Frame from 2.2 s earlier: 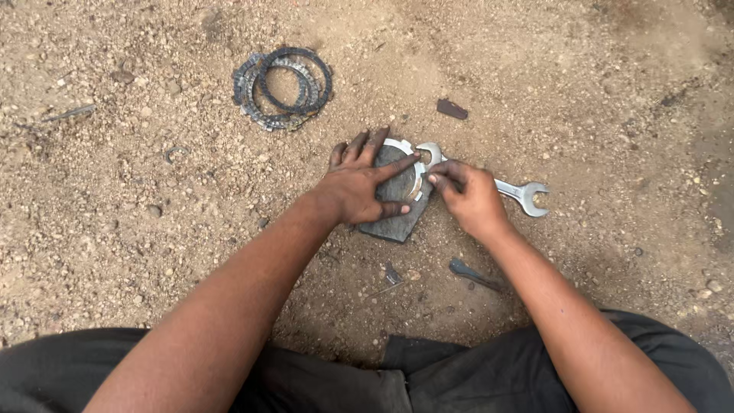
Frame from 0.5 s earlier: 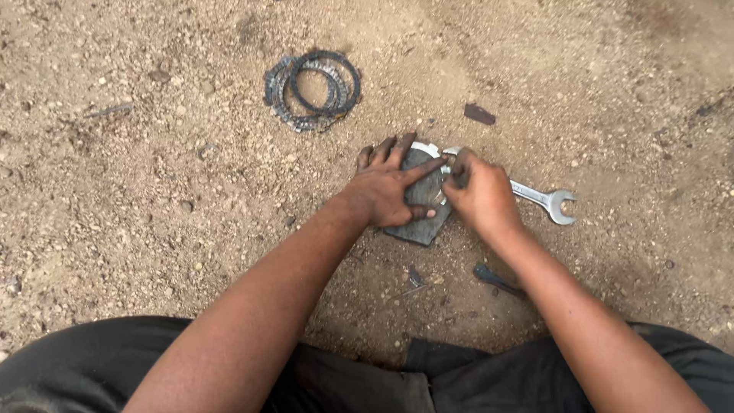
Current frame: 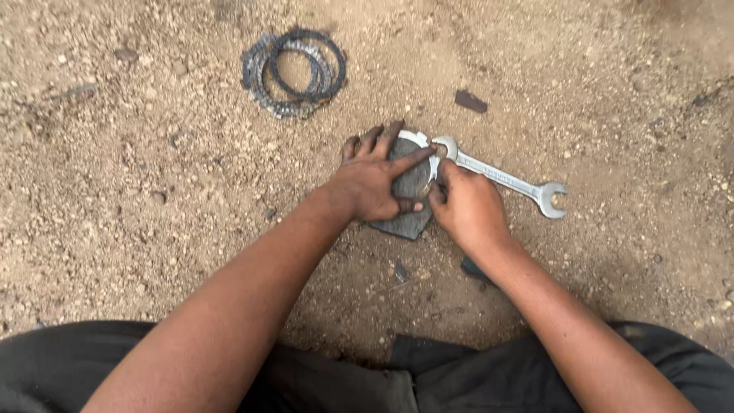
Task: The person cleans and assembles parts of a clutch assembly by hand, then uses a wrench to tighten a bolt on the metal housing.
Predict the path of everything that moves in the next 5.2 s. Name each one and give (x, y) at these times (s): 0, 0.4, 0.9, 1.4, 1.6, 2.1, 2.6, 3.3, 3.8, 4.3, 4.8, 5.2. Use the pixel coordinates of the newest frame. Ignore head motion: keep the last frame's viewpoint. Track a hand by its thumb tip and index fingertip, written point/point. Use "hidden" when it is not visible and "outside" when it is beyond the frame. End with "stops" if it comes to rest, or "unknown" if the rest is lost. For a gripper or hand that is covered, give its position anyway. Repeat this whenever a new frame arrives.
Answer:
small dark piece of sandpaper: hidden hidden (457, 155) (436, 176) hidden hidden hidden (431, 189) (435, 188) (433, 176) stops
right hand: (437, 184)/(444, 172) (437, 178)/(441, 170) (457, 164)/(457, 153) (449, 193)/(433, 170) (448, 204)/(433, 185) (440, 203)/(431, 190) (440, 203)/(436, 187) (436, 196)/(430, 182) (439, 197)/(439, 182) (438, 190)/(432, 174) stops

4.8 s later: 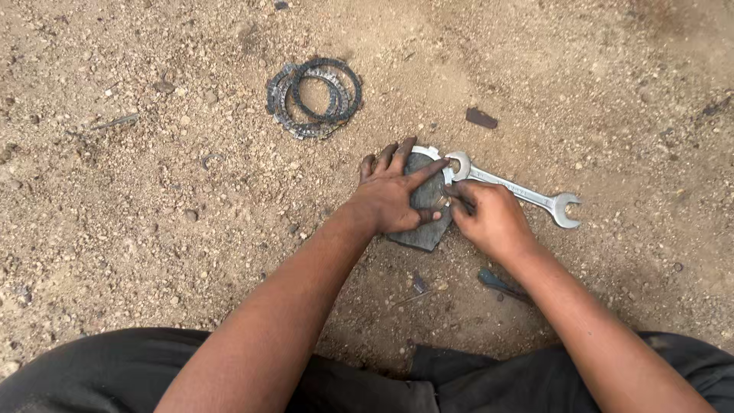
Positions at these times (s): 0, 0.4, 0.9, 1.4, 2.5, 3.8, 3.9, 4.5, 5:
small dark piece of sandpaper: (448, 194) (449, 191) (447, 181) (449, 183) (459, 185) (448, 191) (446, 198) (447, 193) (469, 168)
right hand: (451, 200)/(448, 184) (450, 204)/(446, 187) (450, 196)/(448, 182) (452, 196)/(448, 181) (459, 191)/(454, 183) (450, 207)/(445, 192) (451, 205)/(445, 188) (451, 203)/(446, 190) (471, 178)/(465, 168)

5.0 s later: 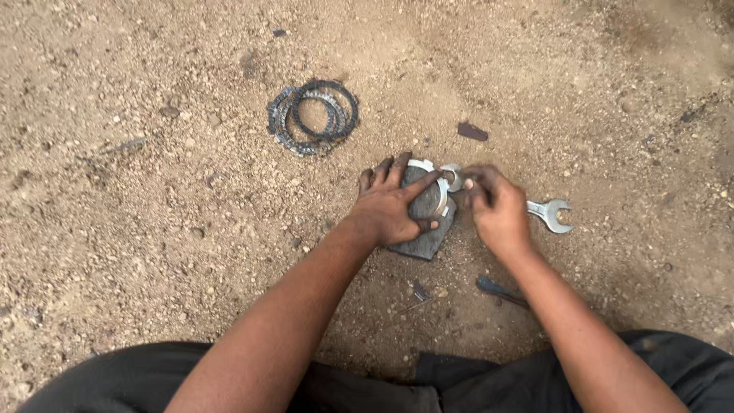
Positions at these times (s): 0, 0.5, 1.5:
small dark piece of sandpaper: (464, 177) (451, 194) (446, 202)
right hand: (466, 186)/(460, 177) (451, 201)/(453, 197) (470, 226)/(450, 202)

